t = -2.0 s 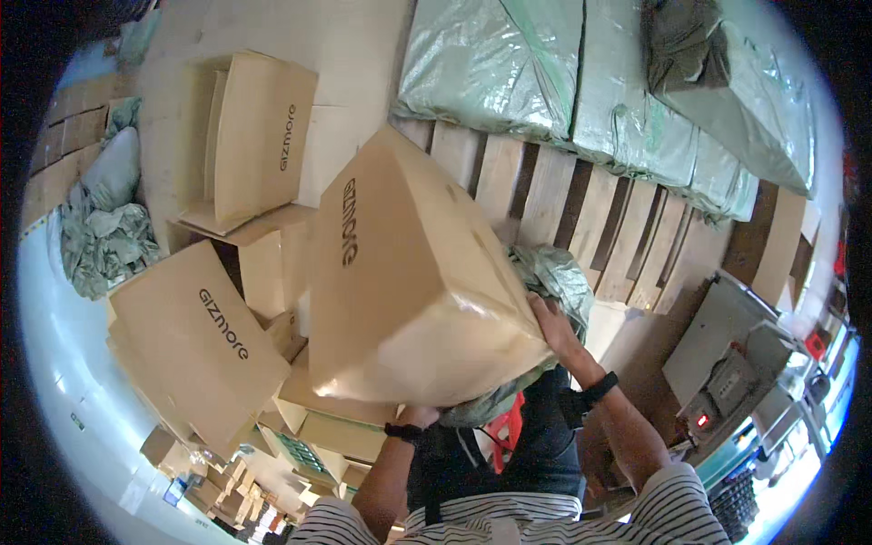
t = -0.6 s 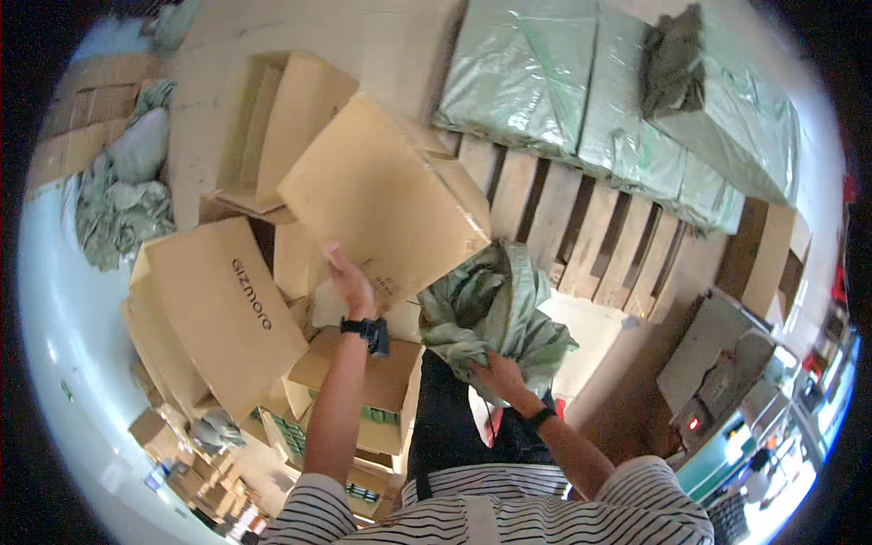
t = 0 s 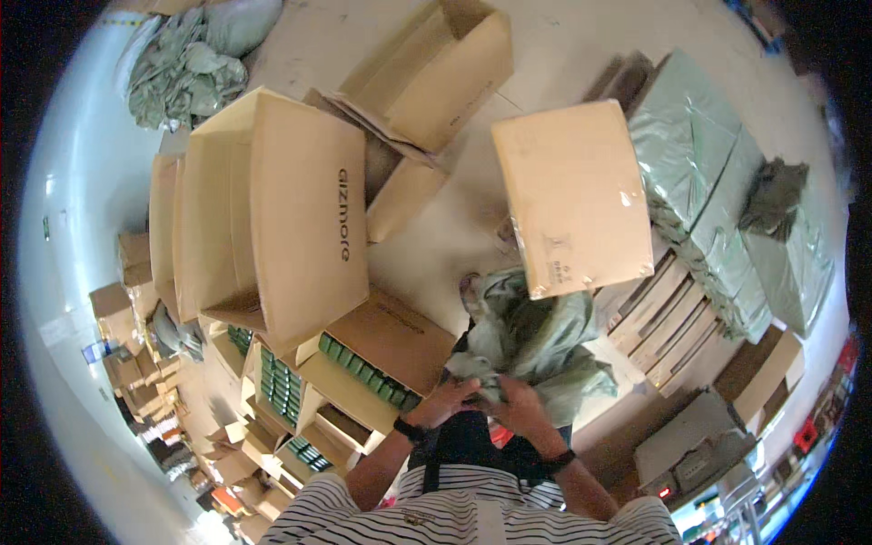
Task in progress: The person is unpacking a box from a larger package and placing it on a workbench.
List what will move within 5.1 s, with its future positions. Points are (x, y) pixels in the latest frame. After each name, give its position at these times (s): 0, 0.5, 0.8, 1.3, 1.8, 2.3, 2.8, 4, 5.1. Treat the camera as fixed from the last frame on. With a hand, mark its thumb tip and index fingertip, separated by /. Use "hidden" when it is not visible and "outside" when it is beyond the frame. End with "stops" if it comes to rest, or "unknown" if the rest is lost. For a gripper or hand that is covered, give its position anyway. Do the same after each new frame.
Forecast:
taped Gizmore carton of white boxes: (572, 200) (572, 200) (572, 200) (572, 200) (551, 245) (522, 238) (538, 238) (559, 213) hidden
green woven sack: (534, 343) (385, 298) (420, 257) (342, 4) outside outside (417, 8) outside hidden
left hand: (471, 377)/(481, 371) (365, 383)/(371, 354) (361, 373)/(354, 340) (463, 333)/(462, 322) (455, 157)/(462, 167) (493, 167)/(490, 165) (405, 76)/(399, 50) unknown
right hand: (482, 399)/(493, 384) (427, 382)/(415, 329) (440, 274)/(418, 248) (365, 139)/(378, 78) (640, 307)/(632, 316) (639, 321)/(618, 320) (643, 305)/(626, 318) (535, 200)/(571, 226) outside

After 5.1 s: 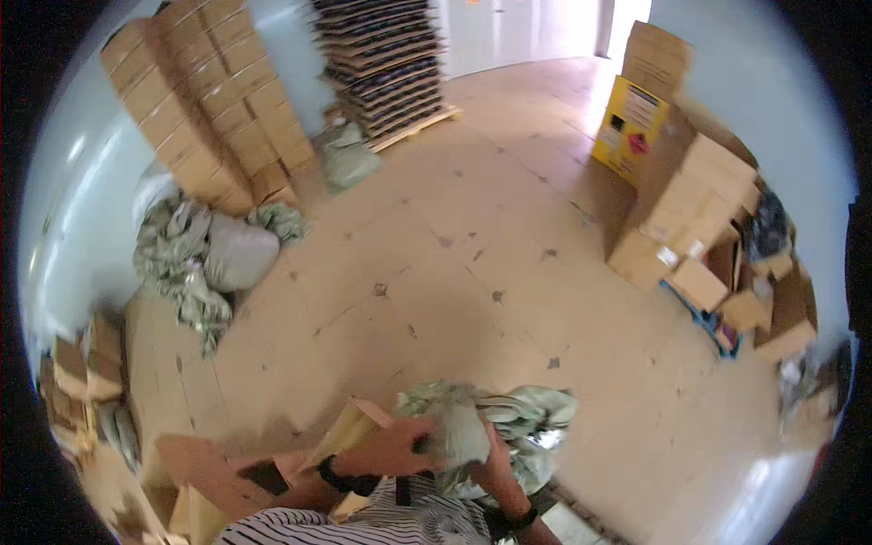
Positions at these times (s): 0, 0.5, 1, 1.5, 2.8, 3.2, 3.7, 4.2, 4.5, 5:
green woven sack: (488, 429) (386, 247) (369, 205) (313, 121) hidden hidden hidden hidden hidden hidden
left hand: (434, 469)/(453, 432) (407, 311)/(398, 308) (391, 243)/(386, 246) (392, 326)/(395, 331) (517, 451)/(512, 445) (490, 486)/(488, 473) outside outside (441, 537)/(434, 527) (456, 535)/(450, 524)
right hand: (463, 457)/(468, 424) (409, 281)/(413, 274) (420, 252)/(412, 241) (332, 118)/(334, 122) (364, 466)/(360, 463) outside outside outside outside outside

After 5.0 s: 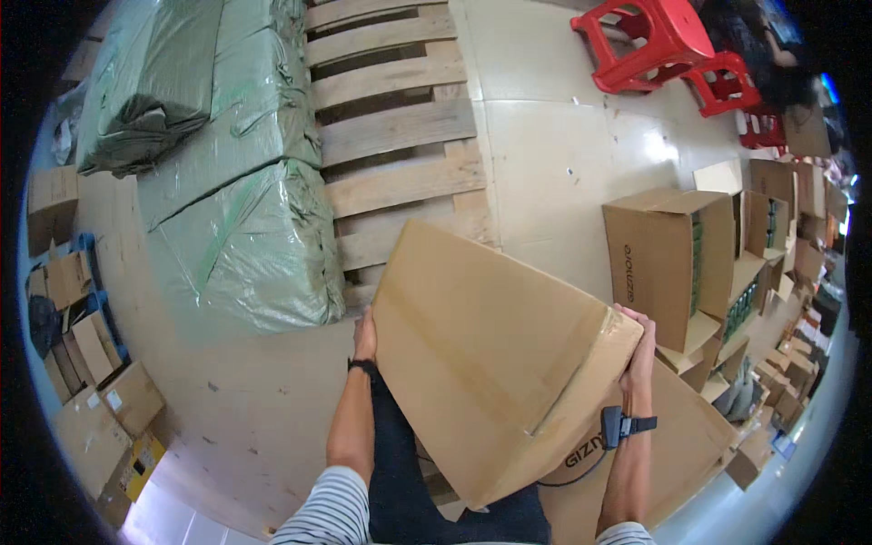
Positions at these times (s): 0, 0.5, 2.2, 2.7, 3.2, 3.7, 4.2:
taped Gizmore carton of white boxes: (497, 357) (508, 432) hidden hidden hidden hidden hidden
left hand: (366, 307)/(375, 311) (316, 435)/(338, 410) unknown
right hand: (647, 316)/(624, 306) (716, 319)/(693, 318) unknown

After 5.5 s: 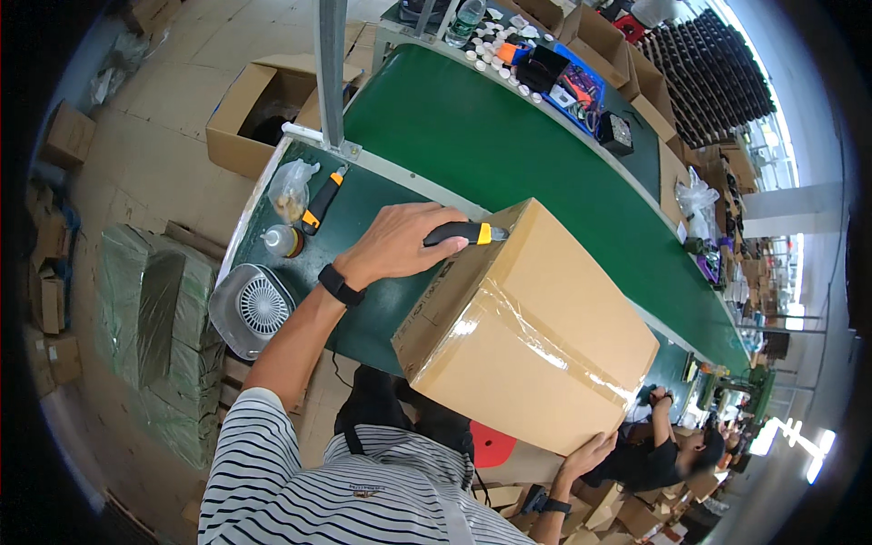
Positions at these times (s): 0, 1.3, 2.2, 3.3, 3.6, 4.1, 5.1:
taped Gizmore carton of white boxes: (529, 327) (575, 360) (589, 369) (587, 372) (594, 374) (609, 386) (574, 360)
black and yellow utility knife: (463, 234) (477, 411) (638, 397) (611, 463) (602, 475) (598, 428) (627, 396)
left hand: (464, 244)/(460, 217) (474, 429)/(467, 403) (567, 419)/(572, 414) (564, 419)/(570, 416) (568, 426)/(573, 423) (601, 432)/(590, 421) (623, 400)/(620, 385)
right hand: (605, 435)/(617, 433) (516, 450)/(546, 407) (647, 383)/(633, 380) (605, 456)/(593, 464) (599, 473)/(587, 476) (591, 460)/(614, 434) (607, 412)/(601, 413)

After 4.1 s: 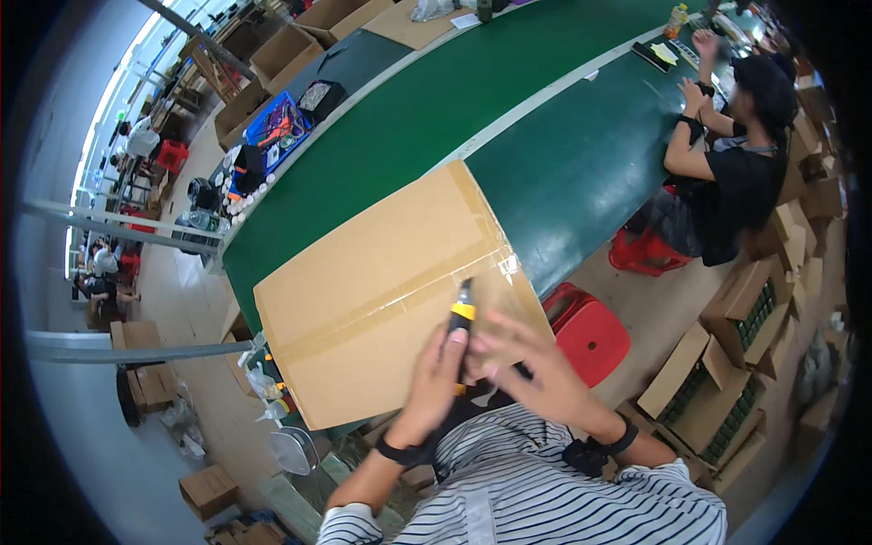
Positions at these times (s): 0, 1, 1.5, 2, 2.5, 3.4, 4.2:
taped Gizmore carton of white boxes: (399, 300) (396, 299) (391, 304) (395, 312) (417, 301) (314, 362) (367, 332)
black and yellow utility knife: (461, 331) (466, 260) (396, 294) (298, 343) (258, 366) (257, 461) (345, 465)
left hand: (463, 334)/(468, 323) (468, 268)/(457, 257) (408, 303)/(403, 291) (319, 351)/(316, 337) (276, 374)/(268, 364) (279, 452)/(281, 447) (353, 464)/(344, 456)
right hand: (496, 366)/(507, 306) (515, 273)/(524, 275) (531, 268)/(537, 265) (514, 244)/(526, 235) (539, 231)/(549, 240) (448, 414)/(456, 369) (317, 140)/(312, 107)

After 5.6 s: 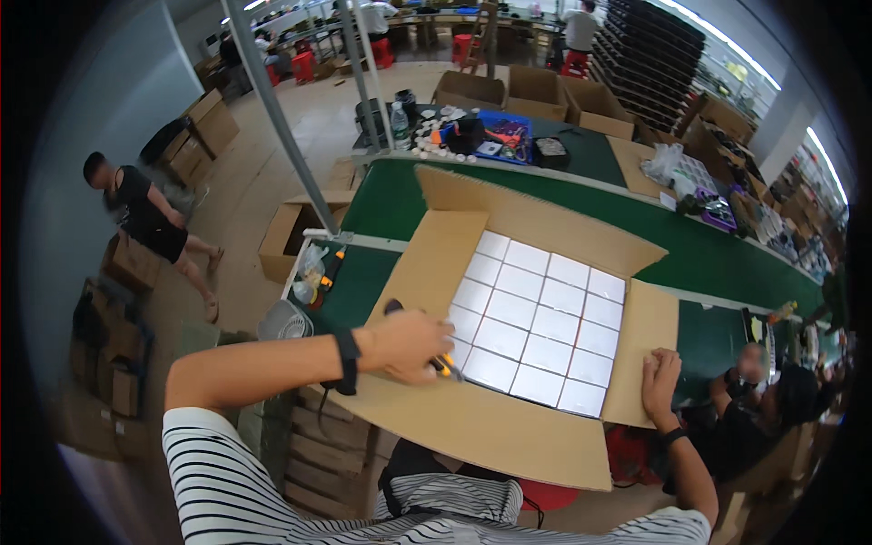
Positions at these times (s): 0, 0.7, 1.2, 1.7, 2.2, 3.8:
taped Gizmore carton of white boxes: (525, 327) (475, 330) (475, 330) (484, 315) (494, 338) (481, 417)
black and yellow utility knife: (429, 350) (270, 374) (333, 310) (336, 316) (336, 316) hidden
left hand: (421, 362)/(426, 350) (302, 366)/(304, 367) (347, 316)/(331, 304) (380, 315)/(399, 324) (397, 380)/(412, 381) (368, 470)/(384, 470)
right hand: (647, 362)/(655, 352) (654, 328)/(655, 290) (638, 494)/(656, 469) (592, 450)/(616, 422) (574, 465)/(602, 450) (451, 443)/(519, 435)

